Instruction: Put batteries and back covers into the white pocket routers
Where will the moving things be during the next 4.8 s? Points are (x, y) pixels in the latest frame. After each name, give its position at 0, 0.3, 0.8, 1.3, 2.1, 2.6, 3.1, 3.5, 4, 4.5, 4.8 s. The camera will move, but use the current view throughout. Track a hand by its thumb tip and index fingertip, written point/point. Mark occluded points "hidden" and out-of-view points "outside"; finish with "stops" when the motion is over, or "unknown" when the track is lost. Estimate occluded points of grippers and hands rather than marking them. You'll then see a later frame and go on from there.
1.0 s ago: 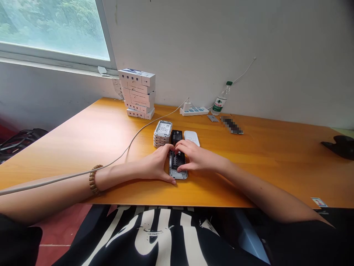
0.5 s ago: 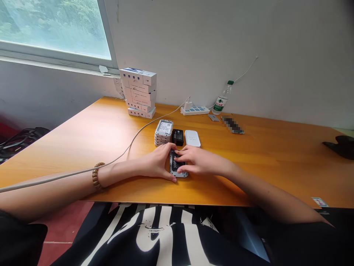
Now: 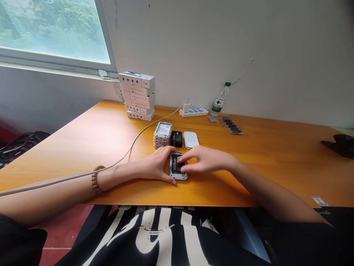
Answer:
white back cover: (191, 140) (190, 139) (191, 138) (177, 165) (180, 166) (177, 165) (178, 165) (179, 164) (180, 164) (176, 167) (175, 167)
left hand: (177, 187)/(177, 155) (176, 186)/(178, 155) (177, 186)/(179, 153) (176, 186)/(178, 153) (176, 186)/(180, 152) (175, 186)/(180, 152) (174, 181)/(179, 152) (175, 181)/(180, 153) (179, 172)/(179, 148) (177, 151)/(175, 162) (177, 150)/(174, 161)
right hand: (182, 171)/(179, 169) (186, 146)/(189, 144) (192, 137)/(194, 139) (182, 171)/(188, 163) (183, 176)/(180, 160) (181, 179)/(174, 163) (182, 182)/(176, 158) (179, 145)/(184, 156) (178, 151)/(182, 155) (176, 152)/(182, 159) (177, 151)/(184, 163)

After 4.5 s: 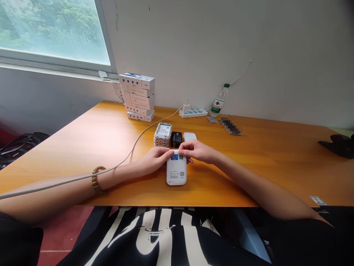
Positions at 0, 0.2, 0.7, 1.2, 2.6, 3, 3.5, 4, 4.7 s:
white pocket router: (176, 168) (176, 168) (176, 153) (176, 159) (206, 142) stops
white pocket router: (163, 131) (163, 131) (163, 131) (163, 131) (163, 131) (163, 131) (179, 171) (177, 169) (178, 168)
black battery: (176, 137) (176, 137) (176, 137) (176, 137) (176, 137) (176, 137) (178, 139) (176, 162) (178, 166)
white back cover: (176, 167) (176, 167) (176, 153) (176, 159) (206, 140) stops
left hand: (177, 151)/(175, 162) (177, 151)/(174, 161) (176, 150)/(173, 161) (176, 152)/(168, 166) (163, 138)/(161, 124) (164, 139)/(161, 124) (180, 188)/(184, 154) (180, 188)/(174, 161) (181, 186)/(174, 162)
right hand: (177, 152)/(182, 159) (177, 152)/(184, 163) (178, 147)/(183, 158) (181, 169)/(182, 170) (206, 151)/(197, 130) (185, 142)/(181, 129) (177, 146)/(174, 135) (179, 176)/(181, 163) (180, 161)/(181, 162)

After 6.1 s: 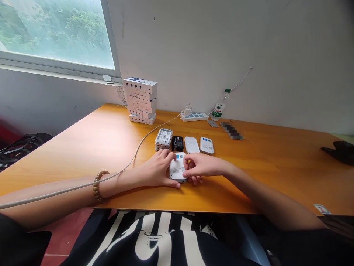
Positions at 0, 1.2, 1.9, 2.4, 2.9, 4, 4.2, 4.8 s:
white pocket router: (178, 169) (181, 175) (178, 163) (176, 154) (176, 155) (207, 143) stops
white back cover: (178, 166) (181, 175) (178, 163) (175, 154) (176, 154) (207, 142) stops
left hand: (180, 190)/(174, 165) (181, 170)/(180, 152) (181, 158)/(173, 169) (179, 154)/(171, 163) (179, 154)/(170, 165) (167, 149)/(164, 132) stops
right hand: (182, 180)/(187, 171) (177, 159)/(180, 166) (180, 145)/(184, 158) (174, 166)/(179, 169) (175, 175)/(171, 139) (209, 155)/(203, 133) (210, 155)/(202, 133) (199, 154)/(198, 131)

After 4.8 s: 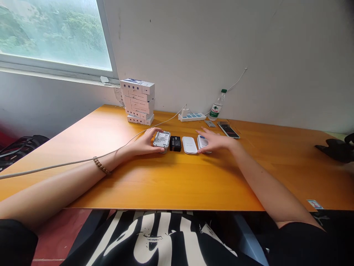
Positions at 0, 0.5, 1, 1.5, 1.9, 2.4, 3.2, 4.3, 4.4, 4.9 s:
white pocket router: (161, 140) (171, 166) (175, 176) (175, 171) (173, 171) (174, 173) (175, 171) (174, 169) (174, 169) (176, 167)
black battery: (175, 142) (176, 142) (177, 144) (179, 144) (173, 162) (173, 170) (174, 169) hidden hidden hidden
white back cover: (190, 145) (190, 145) (190, 145) (190, 145) (190, 145) (190, 145) (188, 143) (174, 168) stops
left hand: (165, 150)/(163, 133) (170, 183)/(177, 156) (173, 201)/(183, 165) (175, 194)/(180, 159) (174, 191)/(175, 157) (175, 190)/(175, 165) (176, 195)/(177, 162) (175, 189)/(178, 157) (175, 187)/(178, 158) (175, 183)/(181, 153)
right hand: (197, 153)/(195, 131) (177, 151)/(172, 141) (177, 154)/(173, 141) (180, 153)/(179, 142) (174, 175)/(176, 163) (175, 175)/(180, 171) (185, 151)/(187, 152) (176, 177)/(176, 170) (176, 178)/(177, 171) (175, 150)/(180, 161)

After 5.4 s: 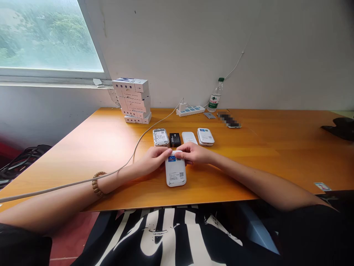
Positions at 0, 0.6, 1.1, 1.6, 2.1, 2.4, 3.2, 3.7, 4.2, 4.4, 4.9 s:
white pocket router: (175, 169) (173, 152) (171, 147) (200, 129) (205, 133) stops
white pocket router: (160, 136) (160, 136) (160, 136) (160, 136) (160, 137) (160, 137) (178, 177) (177, 173) (178, 168) stops
black battery: (175, 139) (175, 139) (175, 139) (175, 139) (175, 139) (175, 139) (174, 139) (176, 141) (176, 158) (177, 159) (177, 162)
white back cover: (175, 168) (173, 151) (171, 146) (200, 128) (205, 132) stops
left hand: (173, 149)/(168, 160) (172, 146)/(167, 158) (173, 146)/(165, 158) (166, 145)/(160, 153) (165, 147)/(159, 132) (165, 147)/(159, 132) (178, 199)/(183, 169) (175, 197)/(183, 167) (179, 187)/(177, 155) stops
right hand: (174, 155)/(180, 162) (173, 161)/(173, 163) (173, 159)/(172, 129) (201, 139)/(193, 116) (207, 142)/(201, 122) (207, 143)/(200, 123) (175, 145)/(171, 139) (176, 150)/(174, 143) (178, 169)/(178, 158) (176, 168)/(177, 160) (178, 169)/(178, 169)

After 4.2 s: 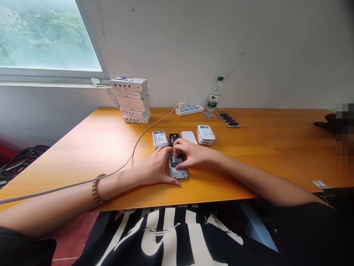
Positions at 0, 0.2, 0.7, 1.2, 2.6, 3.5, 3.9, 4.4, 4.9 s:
white pocket router: (178, 167) (178, 166) (179, 167) (179, 166) (179, 166) (178, 165) (178, 164) (179, 163) (180, 159)
black battery: (176, 157) (177, 158) (177, 161) (178, 164) (178, 167) hidden hidden hidden hidden
white back cover: (189, 137) (189, 137) (189, 137) (189, 137) (178, 153) (179, 163) (178, 163) (179, 162) (180, 158)
left hand: (179, 186)/(177, 154) (179, 186)/(176, 154) (180, 185)/(178, 155) (180, 184)/(177, 158) (179, 182)/(179, 149) (179, 181)/(180, 154) stops
right hand: (178, 169)/(178, 157) (176, 168)/(177, 160) (178, 168)/(178, 168) (176, 156)/(177, 160) (182, 165)/(179, 161) (183, 166)/(183, 166) (178, 155)/(183, 152) (174, 150)/(183, 155) (177, 144)/(182, 152)

